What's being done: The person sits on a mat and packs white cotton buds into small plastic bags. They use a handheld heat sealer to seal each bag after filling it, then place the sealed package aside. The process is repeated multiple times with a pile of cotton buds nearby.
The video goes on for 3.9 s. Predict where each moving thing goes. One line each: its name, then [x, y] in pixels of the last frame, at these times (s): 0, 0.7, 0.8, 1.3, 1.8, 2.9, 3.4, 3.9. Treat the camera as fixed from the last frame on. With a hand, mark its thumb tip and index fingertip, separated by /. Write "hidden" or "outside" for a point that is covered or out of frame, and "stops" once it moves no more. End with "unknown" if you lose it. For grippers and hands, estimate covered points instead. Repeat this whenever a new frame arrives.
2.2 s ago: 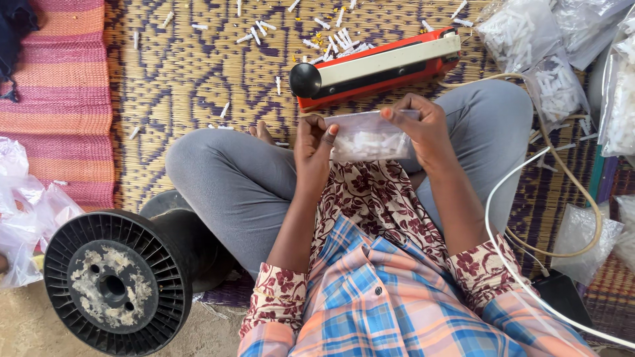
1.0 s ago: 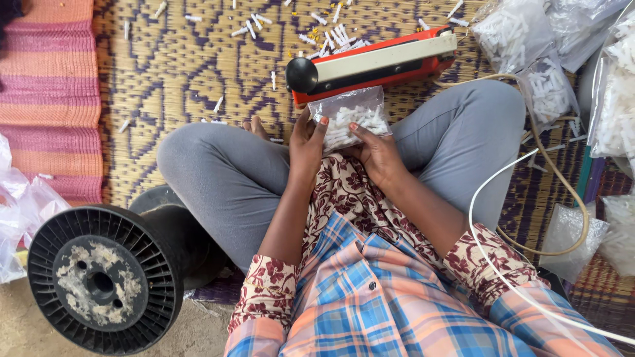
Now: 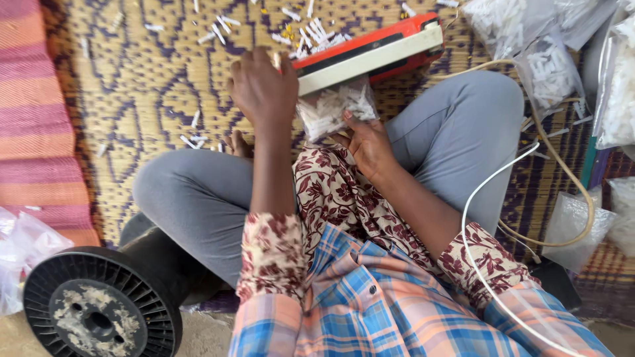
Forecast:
small clear plastic bag of white cotton buds: [336, 109] [338, 102] [341, 104] [341, 105] [344, 117] [351, 108] stops
red and cream heat sealer with black knob: [359, 58] [367, 50] [374, 51] [375, 49] [373, 67] [374, 66] [380, 57] [380, 68]
left hand: [283, 46]/[261, 44] [285, 38]/[274, 45] [295, 42]/[279, 43] [281, 53]/[280, 44] [308, 69]/[286, 49] [329, 40]/outside [296, 48]/[290, 53] [301, 54]/[292, 66]
right hand: [347, 114]/[345, 112] [352, 112]/[352, 106] [352, 115]/[352, 106] [351, 111]/[356, 109] [349, 124]/[349, 117] [364, 121]/[363, 109] [367, 112]/[368, 106] [369, 119]/[367, 113]

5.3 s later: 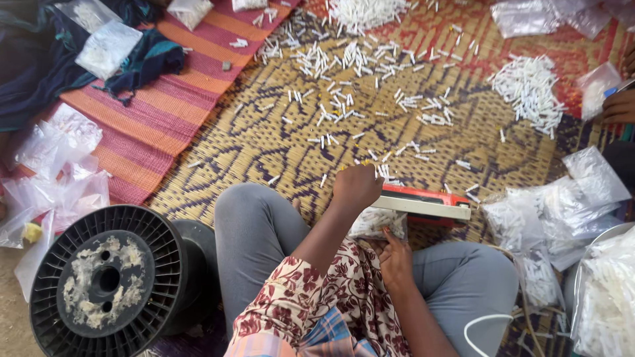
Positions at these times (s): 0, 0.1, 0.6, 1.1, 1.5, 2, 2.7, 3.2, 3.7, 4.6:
red and cream heat sealer with black knob: [412, 204] [413, 206] [406, 200] [404, 192] [410, 188] [408, 189] [407, 196] [422, 196] [422, 204] [419, 201]
left hand: [380, 180]/[368, 177] [380, 179]/[368, 177] [359, 155]/[355, 159] [365, 152]/[360, 156] [371, 151]/[365, 156] [362, 146]/[359, 147] [372, 158]/[366, 159] [382, 161]/[378, 163] [378, 159]/[373, 159] [374, 170]/[366, 130]
right hand: [387, 231]/[387, 228] [388, 232]/[388, 229] [385, 230]/[384, 232] [380, 230]/[376, 228] [386, 219]/[381, 219] [388, 219]/[383, 219] [393, 227]/[387, 222] [399, 225]/[390, 222] stops

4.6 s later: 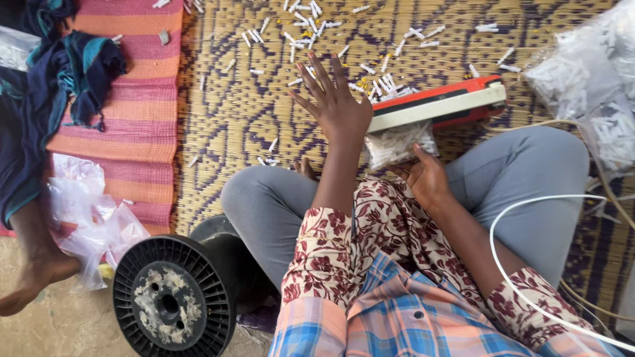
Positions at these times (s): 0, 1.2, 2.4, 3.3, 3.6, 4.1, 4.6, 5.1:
small clear plastic bag of white cotton buds: [400, 144] [394, 124] [391, 120] [391, 120] [392, 128] [398, 136] [401, 132] [395, 129]
red and cream heat sealer with black knob: [425, 108] [424, 86] [417, 80] [415, 80] [416, 90] [420, 91] [420, 87] [415, 95]
left hand: [361, 98]/[329, 59] [364, 75]/[343, 69] [351, 64]/[347, 77] [340, 63]/[340, 77] [349, 69]/[346, 82] [348, 78]/[346, 92] [344, 75]/[345, 92] [343, 81]/[341, 94]
right hand: [417, 146]/[406, 143] [416, 126]/[404, 130] [408, 119]/[395, 122] [409, 123]/[399, 124] [409, 127]/[398, 127] [417, 135]/[408, 137] [419, 132]/[411, 135] [414, 131]/[405, 131]

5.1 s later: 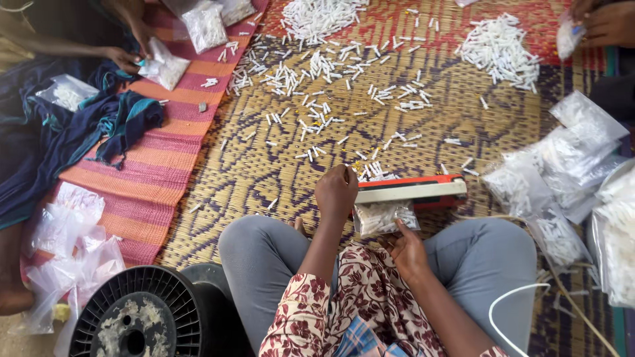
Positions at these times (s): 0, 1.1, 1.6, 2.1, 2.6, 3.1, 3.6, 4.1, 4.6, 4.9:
small clear plastic bag of white cotton buds: [385, 217] [386, 222] [380, 222] [378, 222] [377, 227] [378, 223] [376, 221] [393, 216] [395, 226] [390, 227]
red and cream heat sealer with black knob: [405, 191] [408, 194] [405, 194] [405, 194] [404, 201] [405, 196] [405, 193] [411, 194] [410, 203] [404, 204]
left hand: [350, 168]/[347, 178] [346, 164]/[345, 165] [350, 167]/[346, 172] [353, 170]/[349, 177] [349, 170]/[346, 179] [352, 173]/[347, 178] [358, 168]/[353, 174] [354, 163]/[348, 167] [355, 172]/[350, 180] [353, 179]/[347, 189]

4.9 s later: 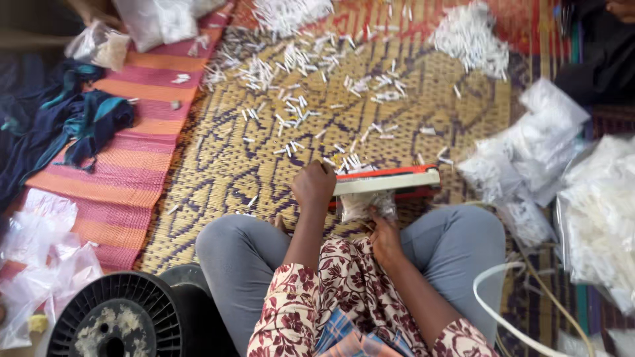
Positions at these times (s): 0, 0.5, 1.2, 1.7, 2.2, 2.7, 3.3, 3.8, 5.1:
small clear plastic bag of white cotton buds: [367, 205] [368, 214] [365, 203] [364, 209] [358, 214] [355, 219] [354, 207] [359, 190] [357, 196]
red and cream heat sealer with black knob: [380, 182] [391, 188] [395, 173] [393, 180] [393, 178] [380, 203] [396, 175] hidden hidden
left hand: [328, 161]/[323, 171] [343, 175]/[339, 179] [340, 153]/[335, 160] [340, 164]/[335, 168] [343, 169]/[339, 172] [354, 179]/[346, 188] [352, 160]/[340, 166] unknown
right hand: [374, 210]/[375, 204] [371, 220]/[372, 215] [370, 206]/[371, 205] [374, 210]/[372, 206] [369, 218]/[367, 209] [374, 220]/[367, 216] [367, 206]/[362, 200] [361, 191]/[362, 183] [369, 200]/[372, 194]

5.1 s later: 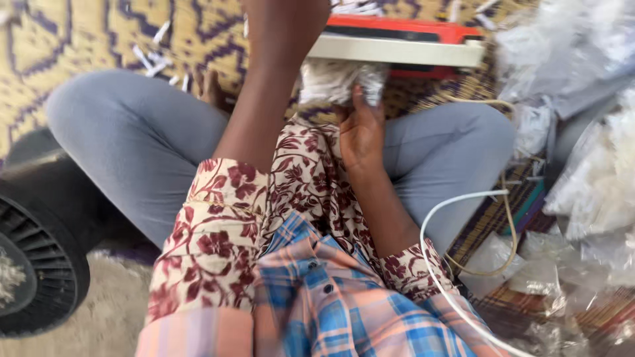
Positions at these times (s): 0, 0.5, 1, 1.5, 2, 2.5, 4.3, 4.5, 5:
small clear plastic bag of white cotton buds: [342, 82] [347, 89] [352, 97] [570, 114] hidden hidden hidden hidden hidden
red and cream heat sealer with black knob: hidden hidden [384, 43] [375, 59] [375, 55] [374, 51] [392, 69] [402, 74] [394, 47]
right hand: [360, 94]/[363, 82] [354, 91]/[366, 78] [368, 112]/[371, 98] [588, 147]/[580, 134] outside outside [587, 168]/[627, 162] [508, 163]/[540, 153] [474, 147]/[492, 130]

